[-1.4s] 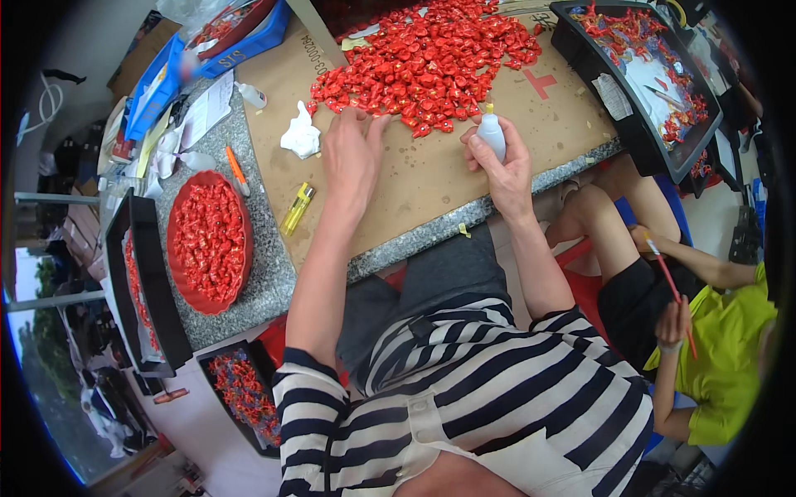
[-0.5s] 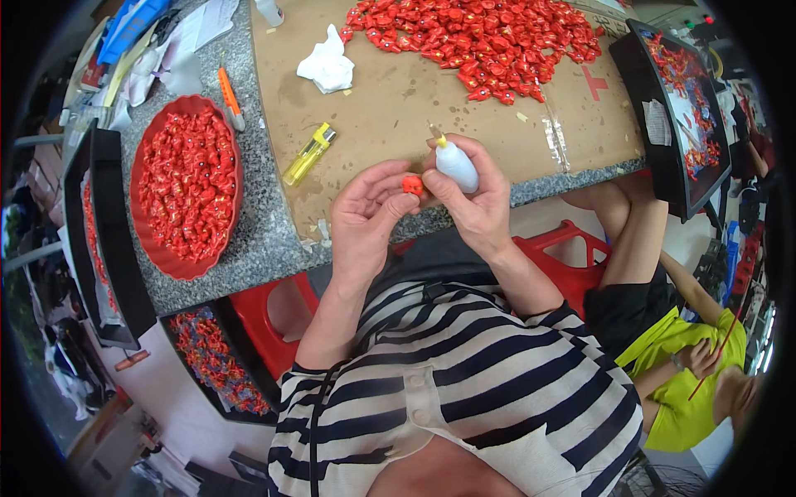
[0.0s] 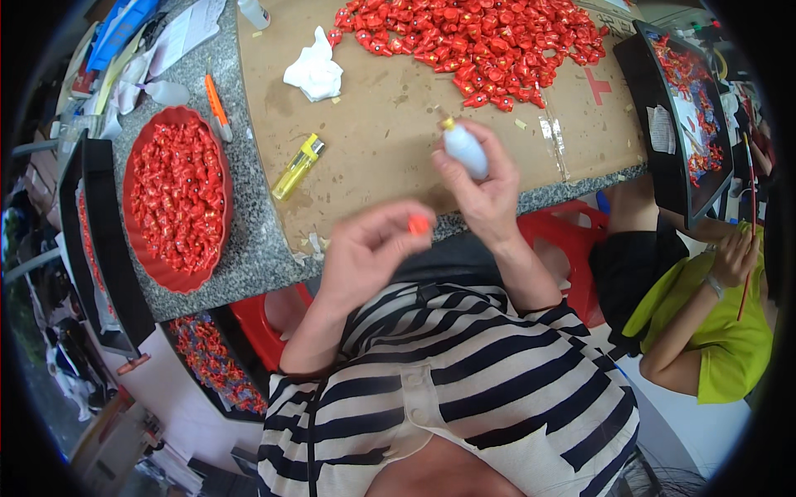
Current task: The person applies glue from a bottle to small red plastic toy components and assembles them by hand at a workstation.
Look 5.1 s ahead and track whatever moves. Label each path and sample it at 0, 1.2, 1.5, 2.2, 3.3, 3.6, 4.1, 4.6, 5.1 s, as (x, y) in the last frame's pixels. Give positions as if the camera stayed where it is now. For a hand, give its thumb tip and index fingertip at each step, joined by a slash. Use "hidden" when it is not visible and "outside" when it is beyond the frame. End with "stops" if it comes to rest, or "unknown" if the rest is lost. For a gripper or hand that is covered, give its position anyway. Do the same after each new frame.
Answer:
white glue bottle with yellow nozzle: (464, 149) (518, 120) (512, 116) (490, 107) (486, 113) (491, 114) (489, 107) (491, 116) (495, 119)
red plastic toy head: (419, 225) (414, 218) (412, 217) (398, 114) (407, 113) (404, 111) (399, 112) stops
left hand: (422, 236)/(428, 216) (400, 233)/(398, 227) (415, 231)/(420, 200) (410, 127)/(392, 100) (415, 126)/(400, 96) (414, 123)/(400, 97) (411, 123)/(394, 99) (407, 120)/(387, 99) (406, 119)/(385, 98)
right hand: (437, 158)/(448, 129) (489, 127)/(501, 103) (492, 127)/(500, 97) (473, 128)/(474, 94) (470, 133)/(471, 104) (474, 130)/(473, 107) (469, 125)/(474, 96) (473, 132)/(475, 102) (474, 138)/(476, 108)

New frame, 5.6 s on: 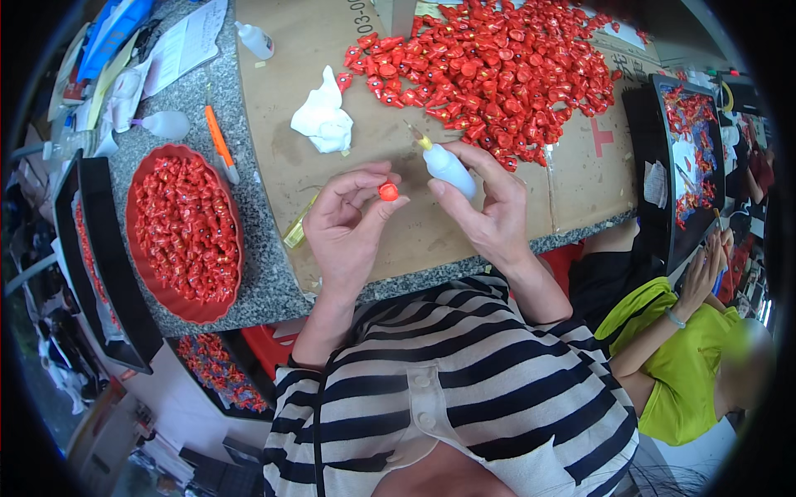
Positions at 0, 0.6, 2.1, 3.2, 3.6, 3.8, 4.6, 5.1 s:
white glue bottle with yellow nozzle: (449, 171) (458, 220) (403, 149) stops
red plastic toy head: (388, 191) (375, 180) (395, 215) (434, 219) (433, 214) (430, 212) (431, 217) (420, 221)
red plastic toy body: hidden hidden hidden (448, 209) (445, 204) (446, 206) (439, 207) (427, 211)
left hand: (399, 198)/(379, 176) (383, 188)/(362, 171) (402, 225)/(389, 201) (433, 230)/(433, 203) (429, 223)/(431, 202) (428, 221)/(429, 199) (426, 224)/(428, 204) (420, 230)/(412, 209)
right hand: (440, 188)/(445, 150) (441, 232)/(446, 197) outside (451, 238)/(449, 200) (454, 218)/(445, 196) (456, 212)/(447, 194) (443, 214)/(437, 197) (433, 216)/(426, 202)

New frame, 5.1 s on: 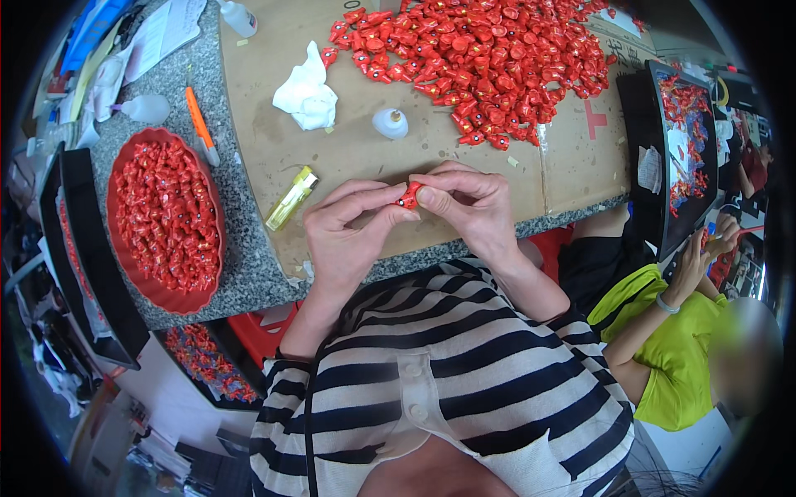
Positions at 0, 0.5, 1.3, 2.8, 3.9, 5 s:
white glue bottle with yellow nozzle: (389, 123) (389, 123) (389, 123) (389, 123) (390, 124) (456, 167)
crumpled white tissue: (305, 92) (305, 92) (313, 195) (303, 93) stops
red plastic toy head: (408, 200) (382, 208) hidden (392, 220) hidden hidden
red plastic toy body: (415, 189) (395, 198) hidden (401, 209) hidden hidden
left hand: (407, 209)/(399, 187) (386, 219)/(377, 194) (312, 206)/(297, 188) (384, 227)/(383, 207) (233, 198)/(215, 191) (428, 208)/(417, 171)
right hand: (421, 195)/(414, 180) (428, 185)/(415, 182) (320, 189)/(300, 172) (417, 216)/(410, 201) (392, 148)/(403, 112) (431, 183)/(443, 140)

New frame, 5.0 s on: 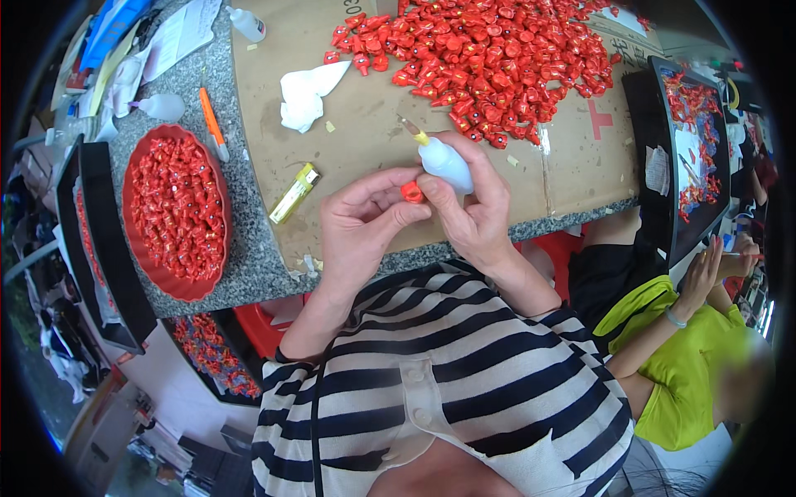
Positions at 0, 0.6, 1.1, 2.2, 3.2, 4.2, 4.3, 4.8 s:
white glue bottle with yellow nozzle: (445, 164) (478, 195) (476, 192) (477, 186) (478, 184) (385, 137) stops
red plastic toy head: (412, 191) (394, 175) (393, 174) hidden (396, 170) (359, 194) (363, 194) (364, 198)
left hand: (421, 206)/(411, 169) (399, 186)/(389, 158) (397, 186)/(388, 156) unknown
right hand: (423, 181)/(436, 139) (458, 210)/(465, 177) (457, 208)/(462, 178) (460, 202)/(464, 174) (460, 200)/(466, 170) (422, 125)/(426, 89) (459, 54)/(461, 29) outside

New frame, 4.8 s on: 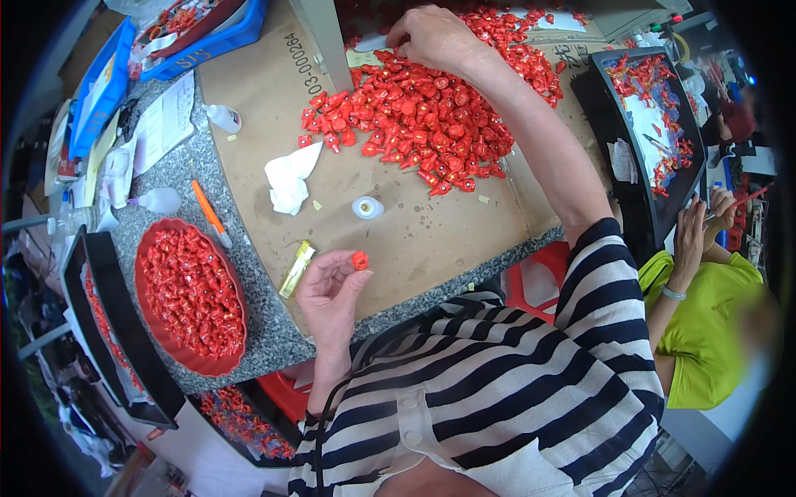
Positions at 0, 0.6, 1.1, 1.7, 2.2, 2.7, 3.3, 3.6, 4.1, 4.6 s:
red plastic toy head: (359, 261) (397, 262) (399, 263) (404, 265) (402, 269) (400, 269) (396, 266) stops
left hand: (367, 270)/(348, 252) (398, 274)/(387, 253) (401, 271)/(394, 254) (402, 275)/(398, 260) (395, 275)/(393, 261) (395, 276)/(395, 263) (396, 273)/(387, 255) (387, 268)/(385, 251) (392, 274)/(391, 259) (389, 272)/(387, 258)
right hand: (410, 43)/(400, 40) (425, 253)/(413, 239) (421, 254)/(410, 244) (420, 259)/(410, 248) (413, 267)/(406, 253) (412, 266)/(405, 254) (417, 263)/(408, 247) (414, 260)/(406, 247) (413, 271)/(408, 257) (409, 267)/(404, 255)

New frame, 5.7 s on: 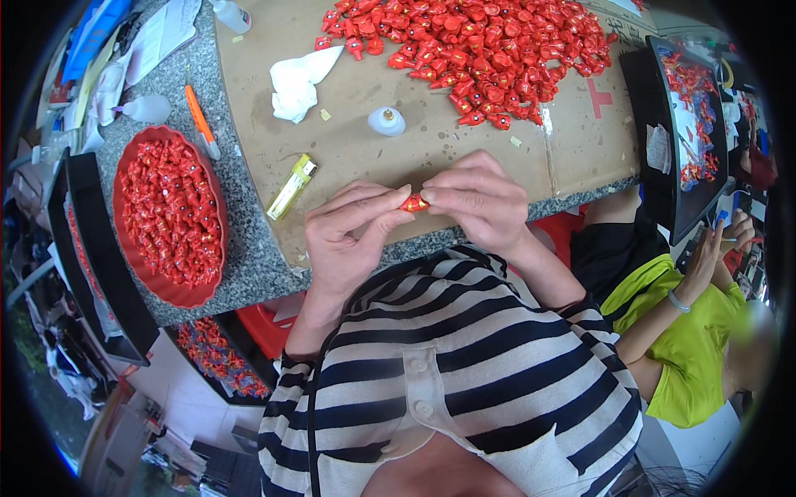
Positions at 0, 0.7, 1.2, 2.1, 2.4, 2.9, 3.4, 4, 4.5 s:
white glue bottle with yellow nozzle: (387, 122) (389, 126) (494, 133) (481, 192) (475, 189) (479, 183) stops
red plastic toy head: hidden hidden (421, 84) (389, 177) (387, 176) (389, 173) stops
left hand: (408, 214)/(408, 189) (221, 183)/(200, 170) (417, 94)/(417, 75) (391, 188)/(381, 164) (389, 186)/(381, 162) (392, 184)/(382, 159) (393, 184)/(381, 159) stops
right hand: (436, 207)/(429, 193) (390, 148)/(399, 105) (470, 146)/(485, 114) (457, 210)/(463, 172) (452, 204)/(459, 171) (457, 200)/(463, 167) (459, 193)/(464, 161) stops

